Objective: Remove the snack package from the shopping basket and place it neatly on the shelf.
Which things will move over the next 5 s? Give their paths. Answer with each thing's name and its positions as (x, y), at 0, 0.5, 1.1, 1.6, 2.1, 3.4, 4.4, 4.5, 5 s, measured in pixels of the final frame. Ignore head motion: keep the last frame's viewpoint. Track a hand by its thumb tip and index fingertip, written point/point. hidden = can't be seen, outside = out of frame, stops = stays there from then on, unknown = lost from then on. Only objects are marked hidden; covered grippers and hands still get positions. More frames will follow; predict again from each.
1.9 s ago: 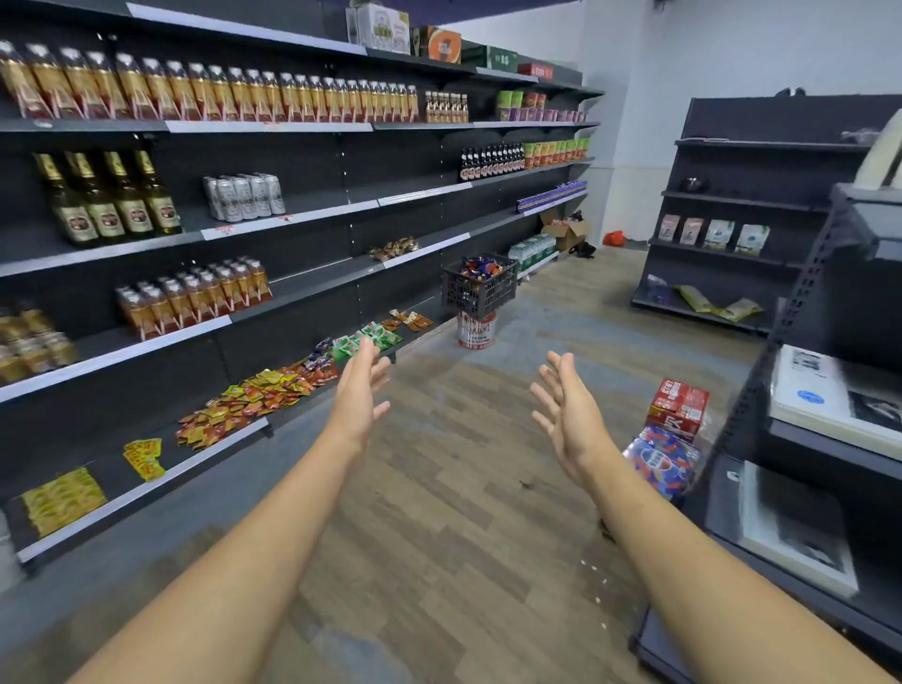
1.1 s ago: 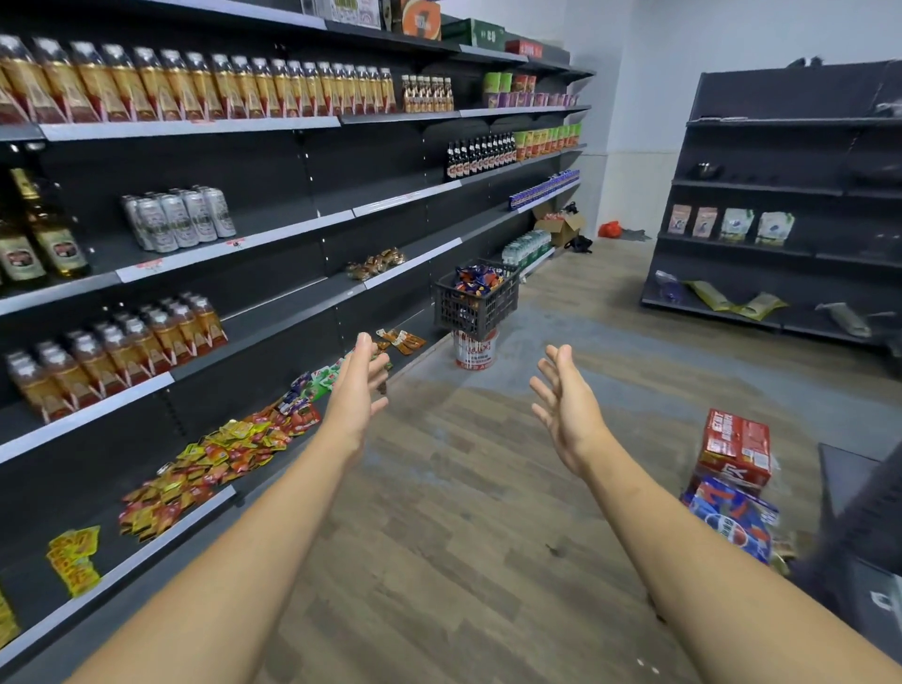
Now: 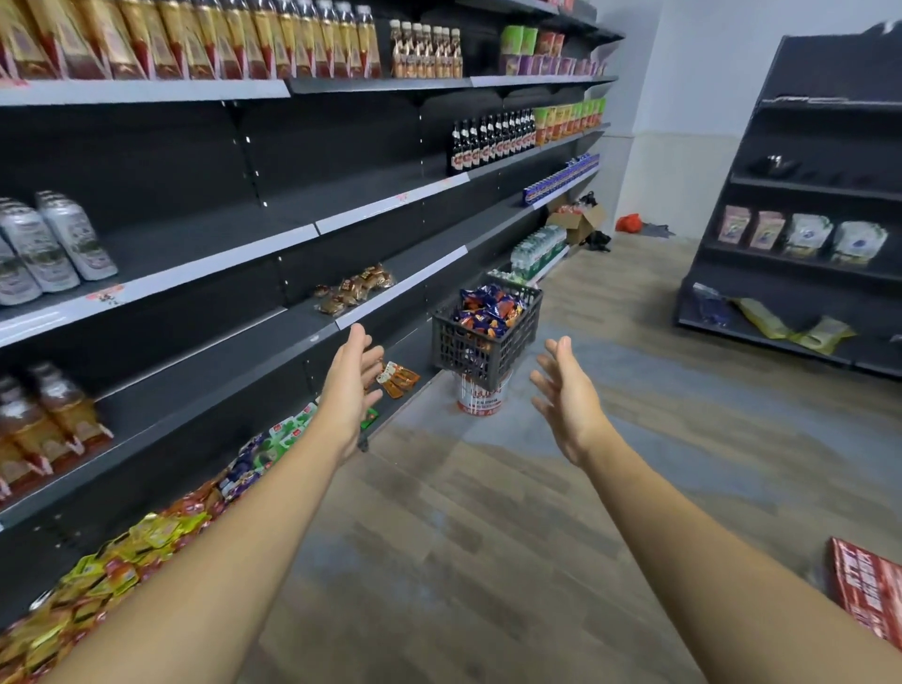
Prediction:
blue and orange chip bag: hidden hidden hidden hidden hidden (474, 281) (447, 180) (431, 176) (318, 179)
left hand: (357, 329)/(373, 334) (402, 251)/(410, 263) (416, 210)/(420, 222) (421, 200)/(425, 211) (453, 213)/(454, 225) (471, 276)/(470, 274) (438, 175)/(436, 174) (421, 171)/(419, 171) (307, 174)/(303, 173)
right hand: (559, 342)/(541, 343) (533, 270)/(524, 280) (511, 218)/(503, 232) (486, 205)/(480, 213) (495, 219)/(491, 230) (484, 276)/(483, 278) (456, 175)/(453, 176) (439, 170)/(436, 171) (329, 180)/(324, 179)

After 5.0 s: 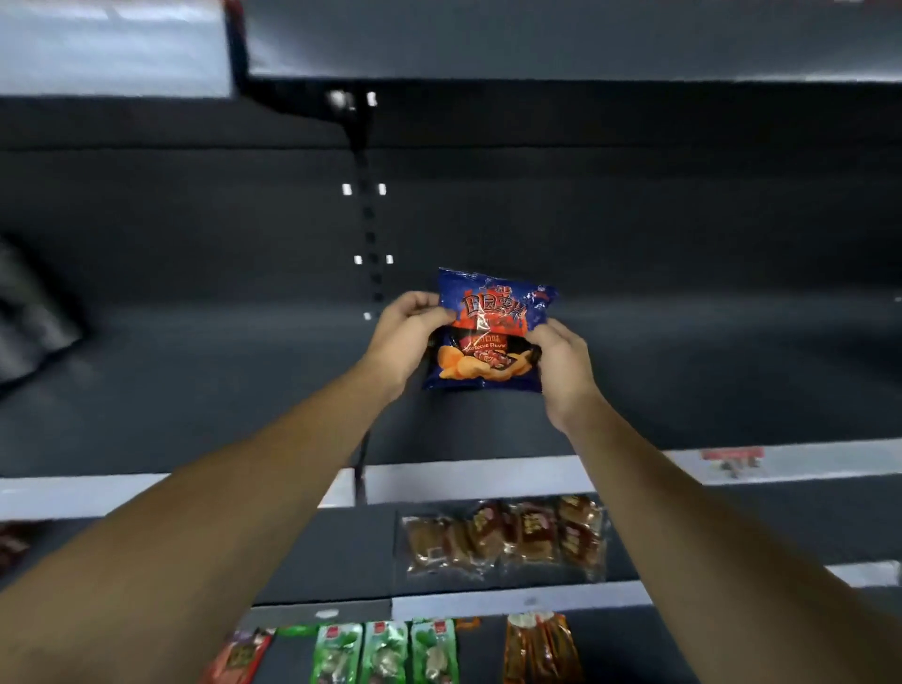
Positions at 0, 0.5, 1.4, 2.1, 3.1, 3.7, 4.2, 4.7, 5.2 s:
blue and orange chip bag: (488, 331) (248, 314) (193, 314) (188, 311) hidden hidden hidden hidden hidden
left hand: (454, 317)/(451, 307) (214, 312)/(216, 297) (150, 316)/(154, 300) (122, 301)/(121, 300) (736, 341)/(749, 345) outside outside outside outside
right hand: (525, 338)/(510, 332) (292, 317)/(280, 315) (226, 318)/(243, 308) (235, 311)/(253, 303) (765, 380)/(755, 371) outside outside outside outside

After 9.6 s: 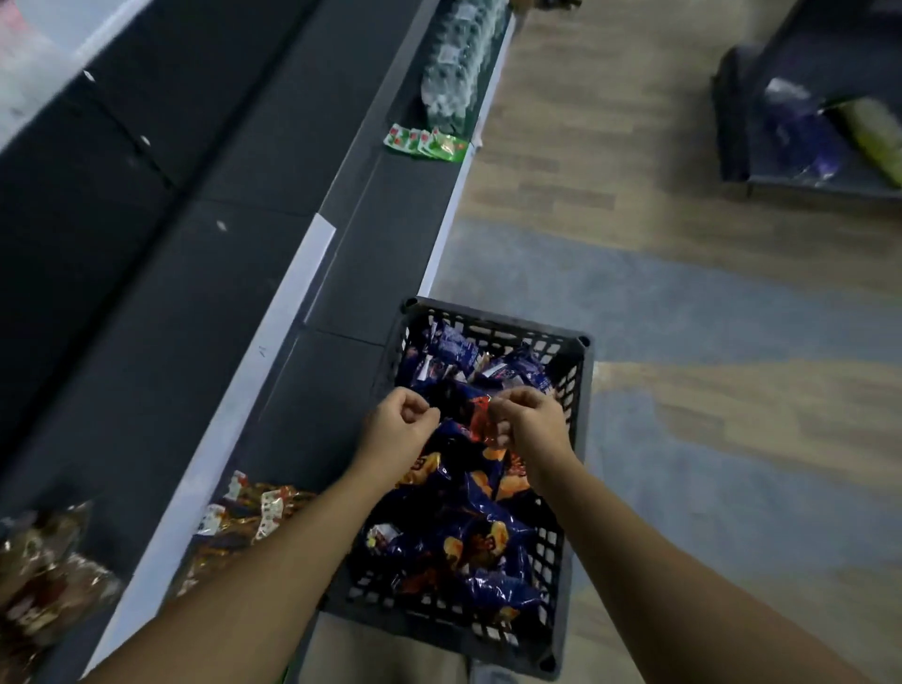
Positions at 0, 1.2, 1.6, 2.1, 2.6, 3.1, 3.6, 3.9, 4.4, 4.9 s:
blue and orange chip bag: (469, 416) (385, 412) (35, 377) hidden hidden hidden hidden hidden hidden hidden
left hand: (437, 409)/(427, 413) (334, 380)/(345, 373) outside unknown
right hand: (496, 408)/(493, 406) (409, 372)/(401, 374) (104, 289)/(98, 328) unknown

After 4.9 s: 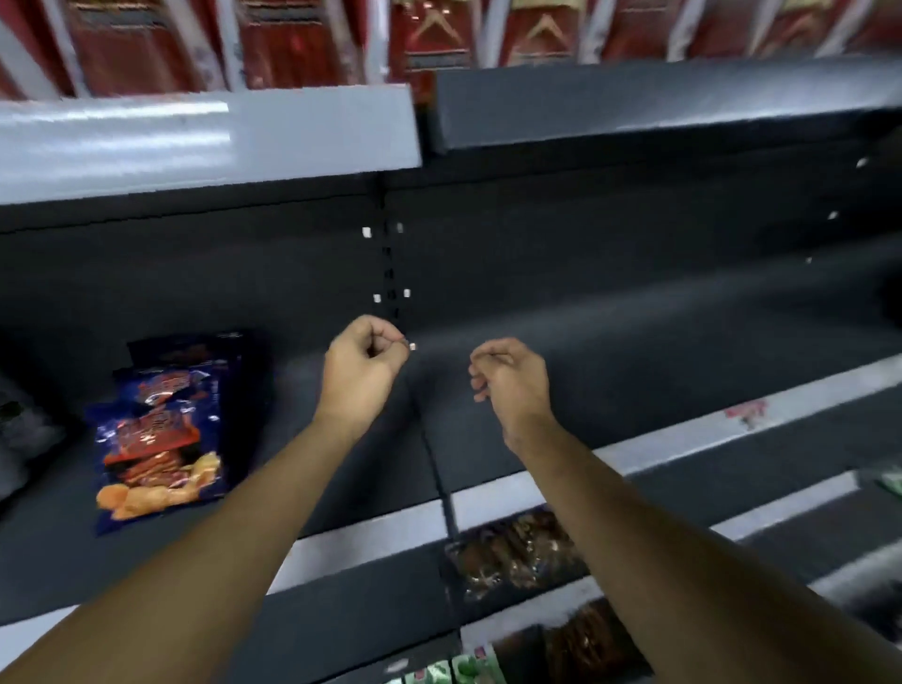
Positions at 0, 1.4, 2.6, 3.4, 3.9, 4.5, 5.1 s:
blue and orange chip bag: hidden outside outside outside (600, 318) (290, 429) (103, 491)
left hand: (398, 352)/(403, 348) outside outside (889, 370)/(880, 377) (591, 343)/(562, 344) (255, 416)/(248, 389) (65, 510)/(48, 483)
right hand: (478, 366)/(474, 360) outside outside outside (624, 318)/(605, 316) (315, 395)/(310, 387) (182, 468)/(183, 465)

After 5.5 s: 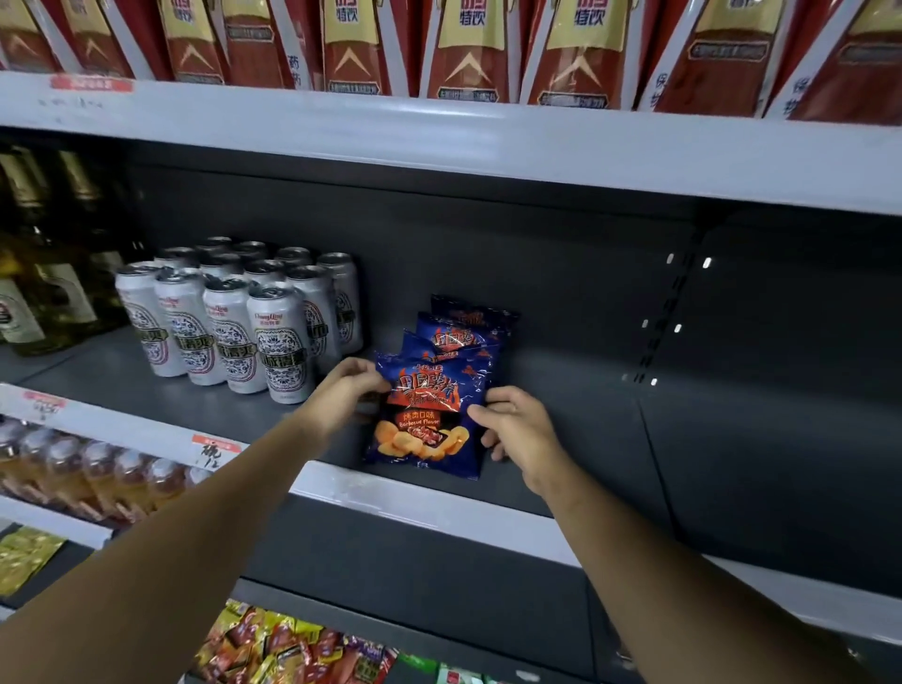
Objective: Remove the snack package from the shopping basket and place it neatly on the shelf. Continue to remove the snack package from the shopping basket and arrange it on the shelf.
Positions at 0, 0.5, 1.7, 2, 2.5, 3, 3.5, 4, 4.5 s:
left hand: (393, 385)/(384, 375) (430, 344)/(433, 348) outside outside outside outside outside outside outside
right hand: (471, 409)/(478, 400) (548, 391)/(548, 391) outside outside outside outside outside outside outside

